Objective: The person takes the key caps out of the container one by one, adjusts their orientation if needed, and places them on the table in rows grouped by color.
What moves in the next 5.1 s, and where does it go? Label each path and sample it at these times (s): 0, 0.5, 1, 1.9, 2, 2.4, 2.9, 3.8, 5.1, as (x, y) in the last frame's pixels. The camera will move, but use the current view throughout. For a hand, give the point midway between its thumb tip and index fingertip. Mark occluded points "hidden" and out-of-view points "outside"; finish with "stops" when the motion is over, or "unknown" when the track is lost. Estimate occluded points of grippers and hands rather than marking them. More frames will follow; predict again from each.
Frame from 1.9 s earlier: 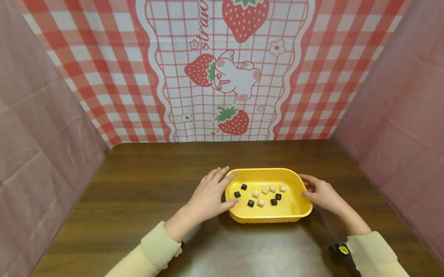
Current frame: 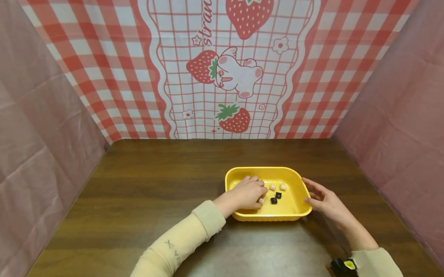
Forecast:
pale pink key cap: (262, 201) (261, 197) (252, 189) (215, 170) (213, 170) (208, 171) (208, 175) (207, 176) hidden
left hand: (263, 201) (263, 198) (254, 190) (218, 172) (216, 172) (212, 173) (212, 176) (211, 175) (244, 173)

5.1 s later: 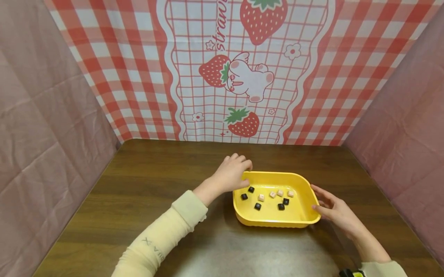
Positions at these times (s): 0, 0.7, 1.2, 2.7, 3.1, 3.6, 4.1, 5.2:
pale pink key cap: (262, 197) (262, 197) (262, 196) (249, 178) (234, 171) (215, 170) (204, 171) (204, 177)
left hand: (253, 176) (267, 193) (264, 196) (252, 179) (237, 173) (219, 172) (208, 173) (209, 176)

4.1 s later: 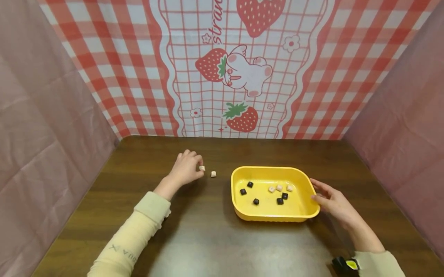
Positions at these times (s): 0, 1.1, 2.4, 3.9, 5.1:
left hand: (206, 169) (207, 173) (247, 171) (276, 189) (270, 190)

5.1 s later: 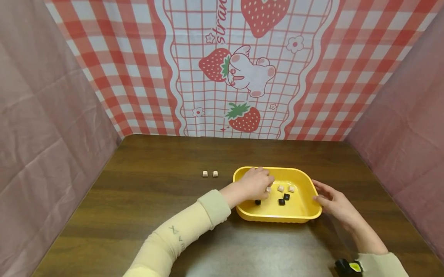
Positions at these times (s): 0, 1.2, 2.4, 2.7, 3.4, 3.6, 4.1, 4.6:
pale pink key cap: (268, 189) (235, 170) (196, 169) (195, 172) stops
left hand: (272, 190) (237, 172) (200, 171) (199, 173) (201, 174) (201, 173) (216, 168) (240, 167)

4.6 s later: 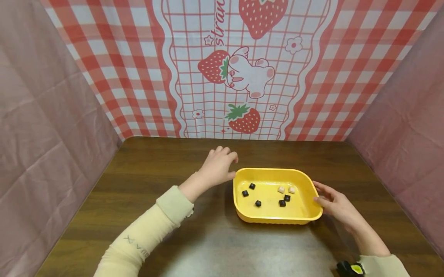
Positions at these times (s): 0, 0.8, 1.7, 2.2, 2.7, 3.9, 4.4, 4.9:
pale pink key cap: (281, 189) (281, 189) (281, 189) (281, 190) (281, 190) (256, 177) (236, 169) (214, 166)
left hand: (240, 168) (279, 182) (285, 190) (281, 194) (281, 194) (259, 179) (240, 171) (218, 167)

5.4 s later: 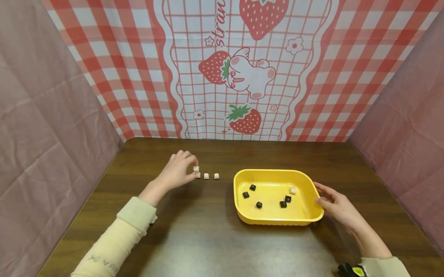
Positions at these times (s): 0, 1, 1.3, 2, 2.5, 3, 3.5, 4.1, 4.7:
left hand: (200, 170) (194, 174) (195, 175) (195, 172) (214, 166) (242, 164) (269, 166) (291, 175) (301, 189)

